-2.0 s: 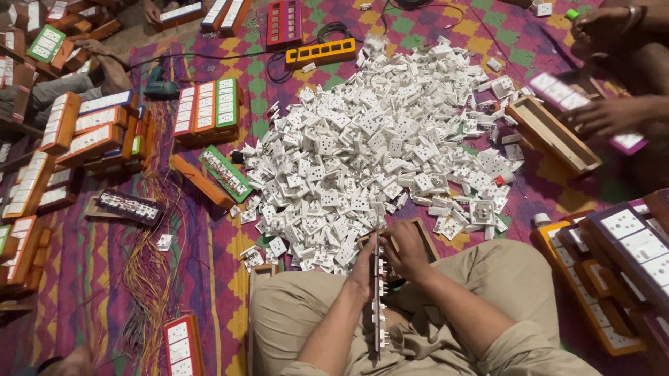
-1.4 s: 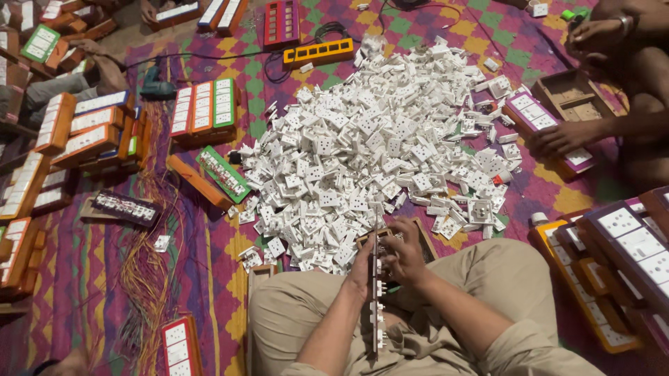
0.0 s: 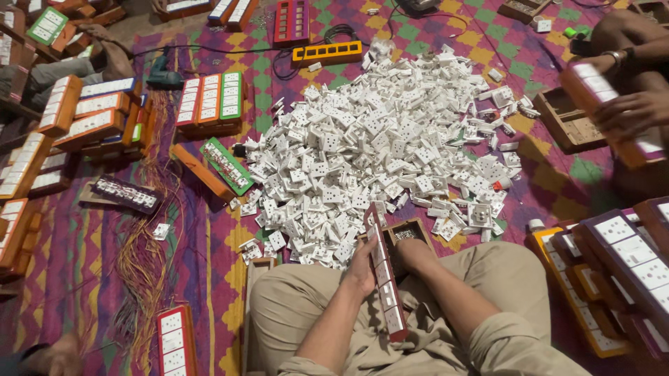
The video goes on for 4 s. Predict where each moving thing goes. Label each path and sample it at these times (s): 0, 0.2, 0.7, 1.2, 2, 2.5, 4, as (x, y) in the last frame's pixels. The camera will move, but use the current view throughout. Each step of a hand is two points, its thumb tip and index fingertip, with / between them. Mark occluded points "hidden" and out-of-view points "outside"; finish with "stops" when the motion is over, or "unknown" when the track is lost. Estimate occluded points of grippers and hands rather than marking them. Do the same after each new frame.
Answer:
red switchboard faceplate with white modules: (385, 272) (385, 271) (371, 267) (376, 259) (374, 274) (376, 275) (380, 271)
left hand: (378, 230)/(380, 230) (378, 230)/(380, 228) (351, 228)/(363, 223) (361, 232)/(361, 225) (361, 236)/(374, 237) (366, 233)/(381, 232) (375, 233)/(381, 229)
right hand: (395, 255)/(397, 253) (397, 248)/(400, 248) (385, 230)/(386, 226) (385, 232)/(383, 228) (376, 244)/(375, 238) (376, 243)/(378, 238) (379, 237)/(380, 231)

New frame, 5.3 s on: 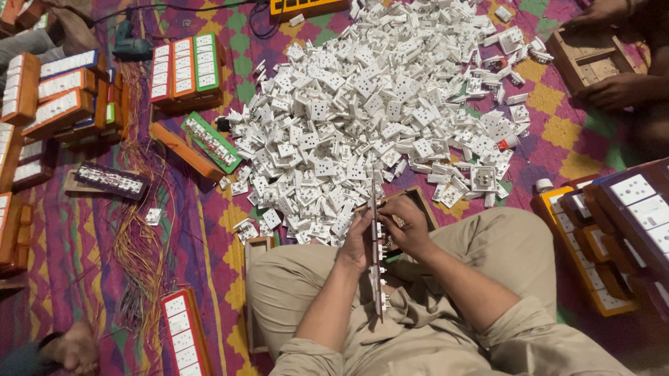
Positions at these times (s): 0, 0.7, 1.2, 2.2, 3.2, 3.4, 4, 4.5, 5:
left hand: (370, 209)/(377, 203) (370, 212)/(376, 205) (372, 211)/(378, 203) (366, 209)/(375, 201) (362, 205)/(374, 197) (362, 204)/(375, 197) (366, 200)/(378, 192) (369, 200)/(384, 196) (379, 215)/(394, 201)
right hand: (380, 217)/(382, 210) (380, 217)/(382, 211) (381, 213)/(383, 209) (376, 214)/(378, 207) (376, 220)/(375, 207) (377, 218)/(376, 203) (381, 221)/(378, 200) (393, 218)/(393, 202) (399, 239)/(394, 215)

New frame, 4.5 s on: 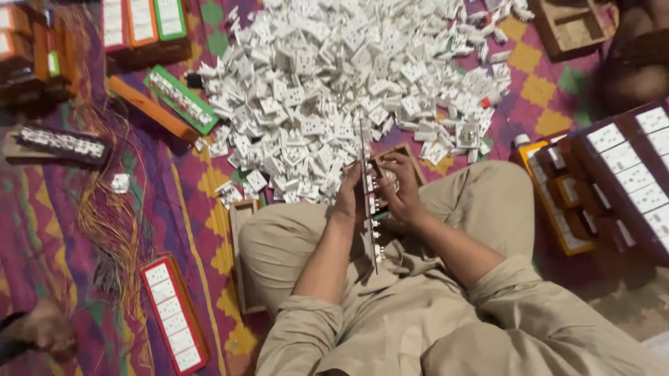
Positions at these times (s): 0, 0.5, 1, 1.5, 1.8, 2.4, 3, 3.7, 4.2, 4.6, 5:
red switchboard faceplate with white modules: (370, 198) (373, 212) (371, 215) (369, 215) (370, 214) (375, 191) (323, 163) (339, 164) (334, 162) (346, 171) (352, 175)
white socket module: hidden hidden hidden hidden hidden hidden hidden hidden (405, 123) (396, 150) (404, 176)
left hand: (356, 160)/(370, 155) (367, 174)/(380, 160) (363, 180)/(376, 169) (362, 182)/(372, 173) (365, 183)/(374, 173) (382, 170)/(367, 150) (337, 183)/(332, 129) (340, 167)/(352, 129) (338, 170)/(348, 128) (346, 177)/(367, 139) (347, 181)/(378, 152)
right hand: (381, 176)/(381, 160) (390, 196)/(383, 172) (388, 194)/(382, 177) (385, 196)/(381, 179) (383, 194)/(377, 180) (389, 174)/(384, 171) (388, 178)/(382, 165) (399, 118)/(409, 113) (389, 130)/(406, 109) (395, 166)/(405, 138) (413, 173)/(389, 157)

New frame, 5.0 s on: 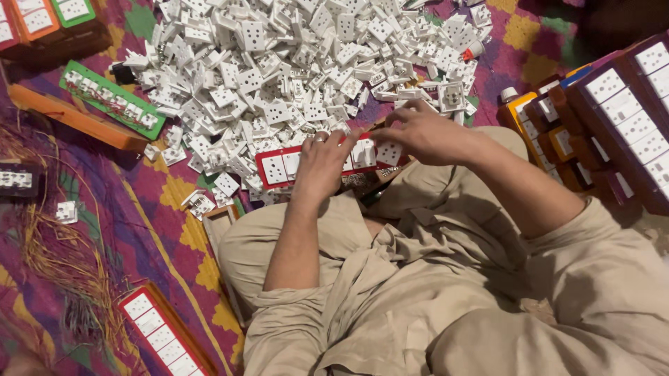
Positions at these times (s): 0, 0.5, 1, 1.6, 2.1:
red switchboard faceplate with white modules: (332, 159) (324, 158) (323, 161) (302, 122) (298, 143)
white socket module: (389, 153) (376, 148) (379, 158) (371, 140) (349, 156)
left hand: (327, 165)/(357, 129) (322, 170)/(348, 128) (324, 176)/(349, 132) (285, 154)/(293, 116) (275, 143)/(298, 120)
right hand: (398, 148)/(369, 134) (400, 163)/(393, 106) (383, 176)/(377, 134) (364, 167)/(384, 127) (361, 159)/(364, 131)

